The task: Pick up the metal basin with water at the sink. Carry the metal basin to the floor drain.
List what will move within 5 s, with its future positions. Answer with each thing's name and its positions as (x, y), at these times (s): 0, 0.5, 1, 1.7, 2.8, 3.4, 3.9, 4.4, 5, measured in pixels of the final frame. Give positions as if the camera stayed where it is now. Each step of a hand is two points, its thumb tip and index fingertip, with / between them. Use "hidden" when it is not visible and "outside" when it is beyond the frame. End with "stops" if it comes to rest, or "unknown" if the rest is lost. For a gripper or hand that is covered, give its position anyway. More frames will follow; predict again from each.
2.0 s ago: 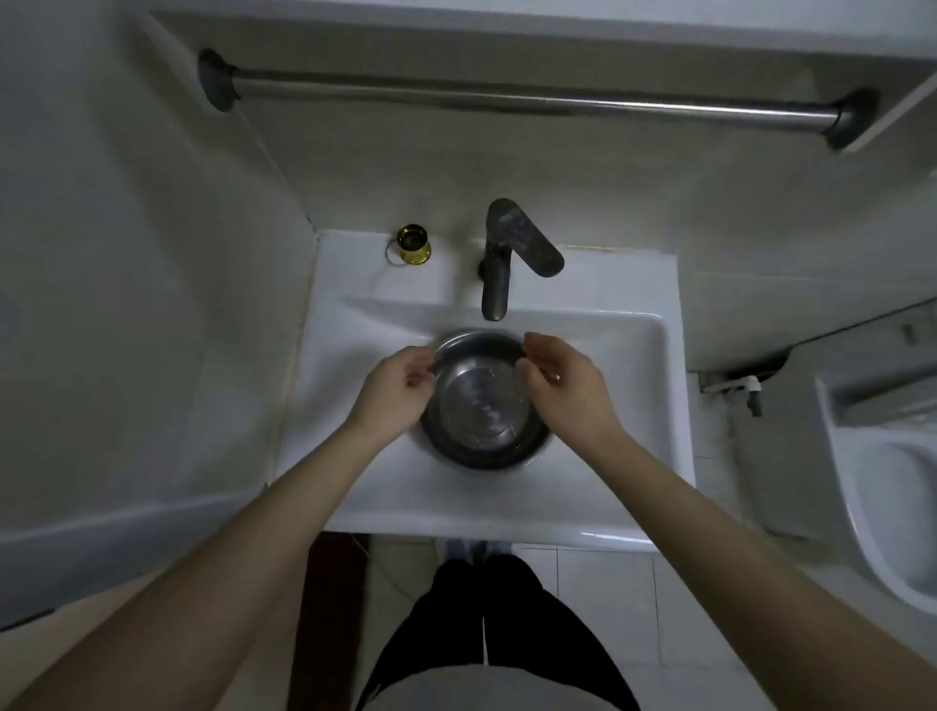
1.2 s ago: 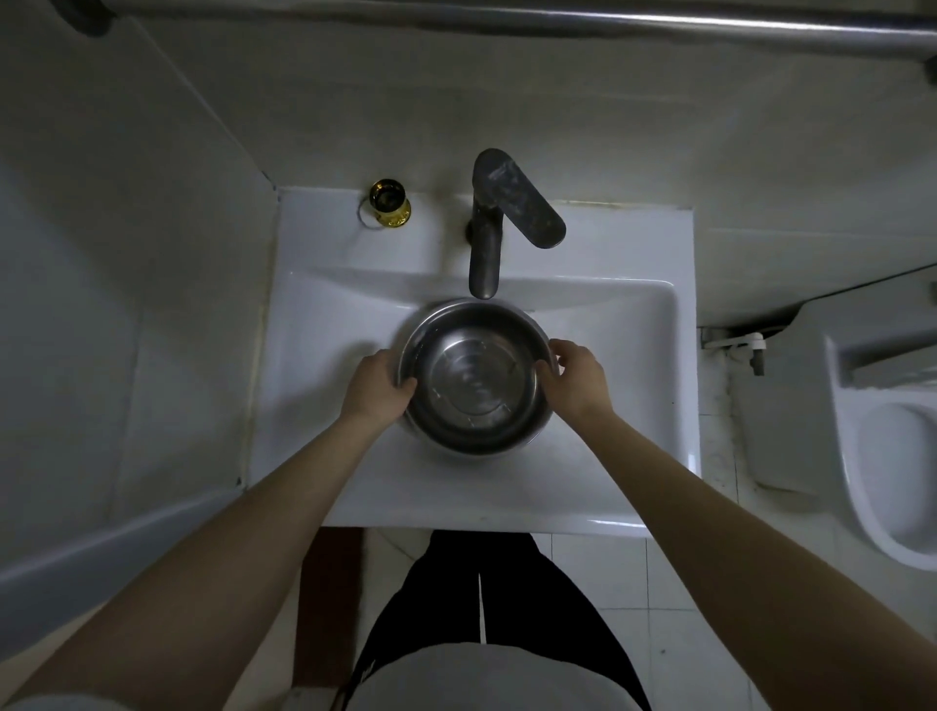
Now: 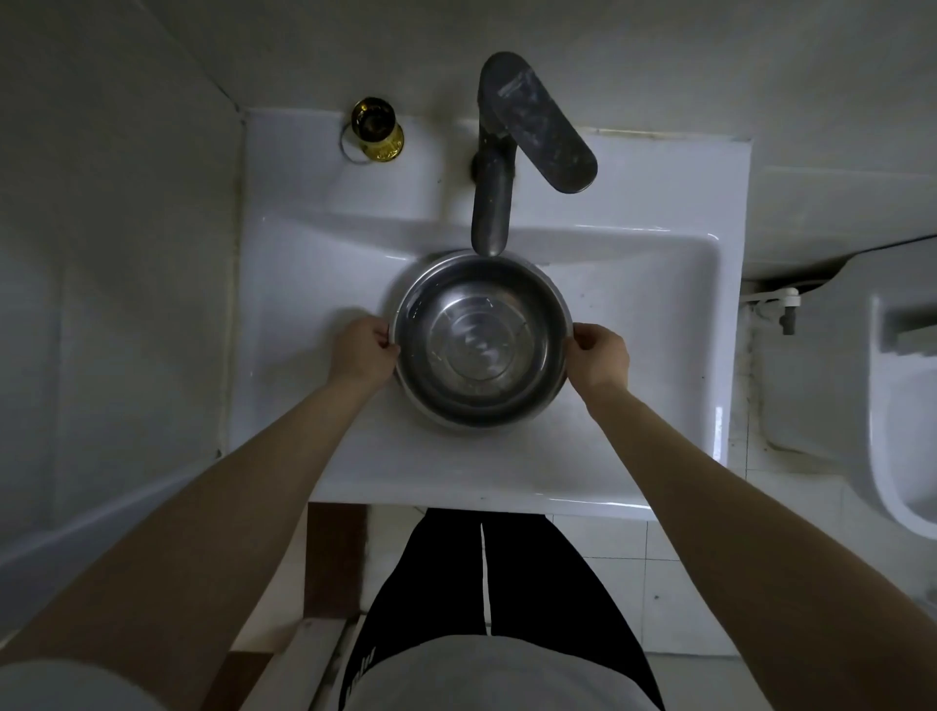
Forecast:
round stainless steel basin: (480, 340) (484, 341) (489, 355) (495, 407) (523, 426) (516, 418) (538, 403) (672, 446) outside
left hand: (391, 351)/(392, 344) (390, 352)/(391, 346) (391, 362)/(390, 362) (389, 398)/(383, 393) (388, 384)/(381, 377) (353, 359)/(353, 359) (327, 316)/(333, 309) (409, 305)/(404, 300) (750, 473)/(759, 475)
right hand: (572, 336)/(563, 330) (576, 341)/(565, 332) (587, 347)/(571, 346) (602, 382)/(582, 401) (673, 392)/(640, 408) (695, 378)/(657, 395) (780, 352)/(725, 374) outside/(863, 383) outside

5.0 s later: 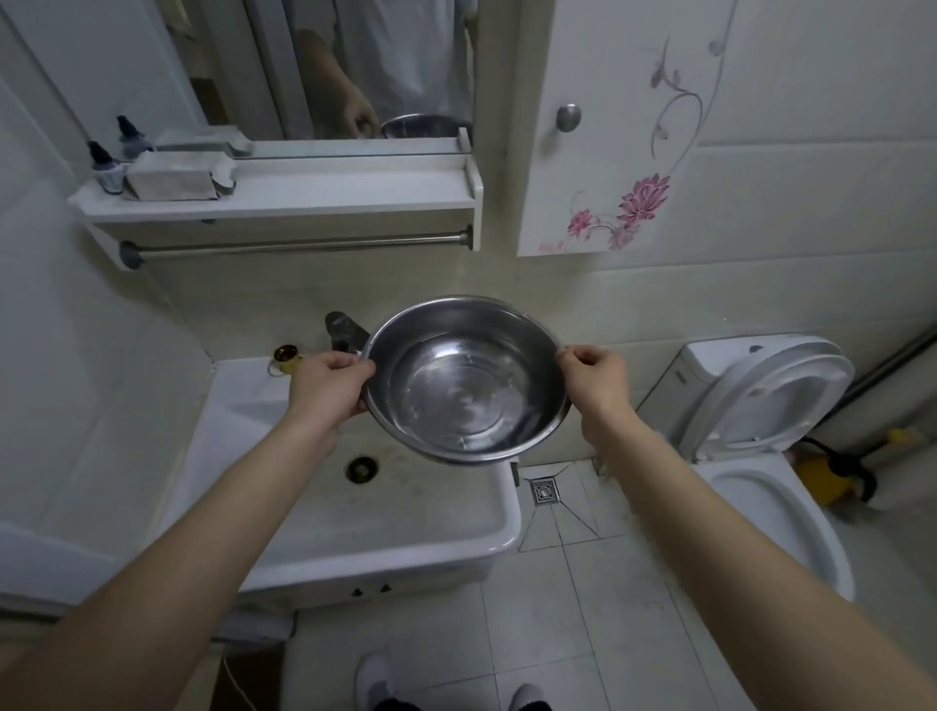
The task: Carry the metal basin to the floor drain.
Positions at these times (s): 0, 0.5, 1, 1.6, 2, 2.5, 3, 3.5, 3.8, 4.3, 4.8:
round stainless steel basin: (466, 380) (559, 403) (584, 413) (603, 401) (641, 406) (703, 411) (689, 430) (635, 460) (613, 476) (589, 490) (585, 492)
left hand: (369, 364)/(371, 363) (465, 391)/(467, 390) (500, 385)/(500, 386) (524, 372)/(526, 372) (560, 386)/(559, 385) (621, 397)/(619, 398) (621, 411)/(620, 410) (577, 449)/(576, 448) (561, 469)/(563, 470) (545, 484)/(544, 484) (544, 485)/(544, 485)
right hand: (561, 350)/(548, 364) (656, 376)/(643, 393) (679, 403)/(672, 421) (692, 401)/(691, 412) (719, 395)/(721, 402) (774, 392)/(780, 404) (754, 421)/(756, 429) (688, 443)/(682, 452) (659, 460)/(656, 468) (630, 476)/(629, 484) (622, 482)/(621, 486)

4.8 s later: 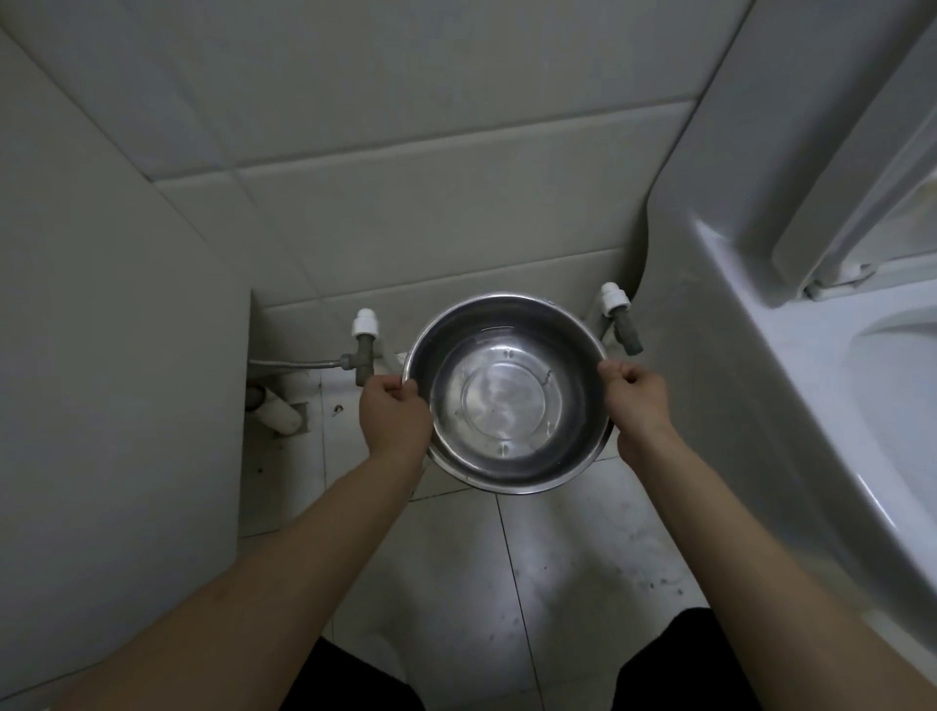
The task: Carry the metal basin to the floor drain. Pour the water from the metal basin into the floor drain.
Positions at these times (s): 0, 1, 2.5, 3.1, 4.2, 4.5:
round stainless steel basin: (508, 393) (510, 402) (532, 394) (528, 393) stops
left hand: (404, 383)/(406, 384) (423, 401)/(422, 402) (451, 407)/(448, 399) stops
right hand: (602, 362)/(598, 374) (586, 365)/(581, 376) (603, 354)/(601, 361) (598, 348)/(593, 356) (590, 341)/(589, 351) (591, 336)/(589, 344)

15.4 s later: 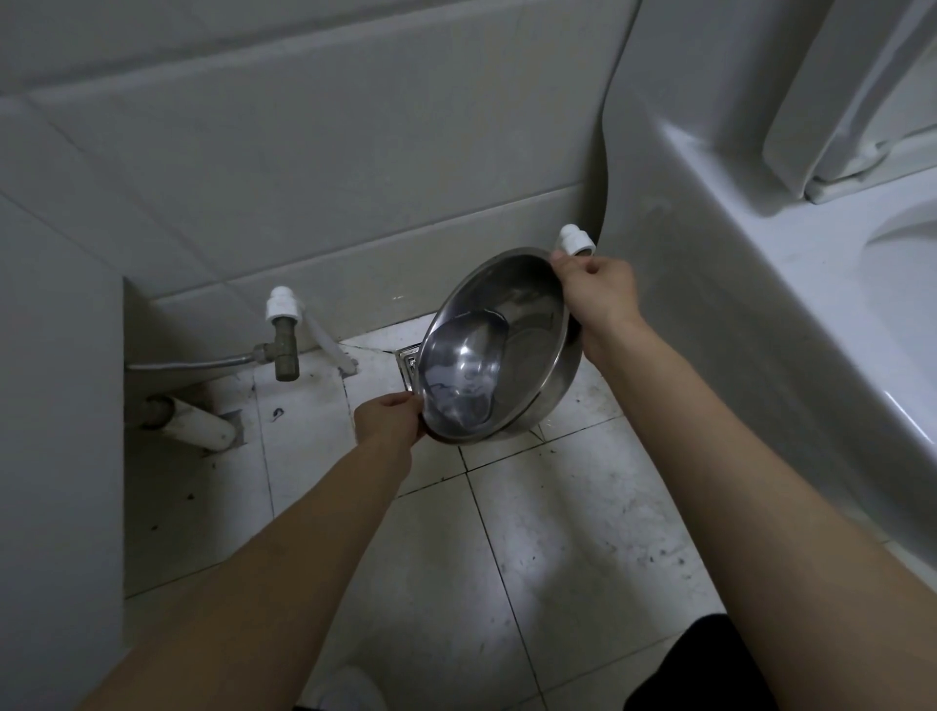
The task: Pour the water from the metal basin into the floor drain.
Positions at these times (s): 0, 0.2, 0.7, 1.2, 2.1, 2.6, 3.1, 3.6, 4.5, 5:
right hand: (556, 251)/(562, 276) (554, 249)/(561, 274) (546, 249)/(555, 276) (545, 248)/(551, 273) (543, 242)/(540, 265) (542, 241)/(540, 268) (538, 238)/(537, 273) (534, 235)/(526, 267) (532, 230)/(528, 264) (524, 224)/(519, 261)

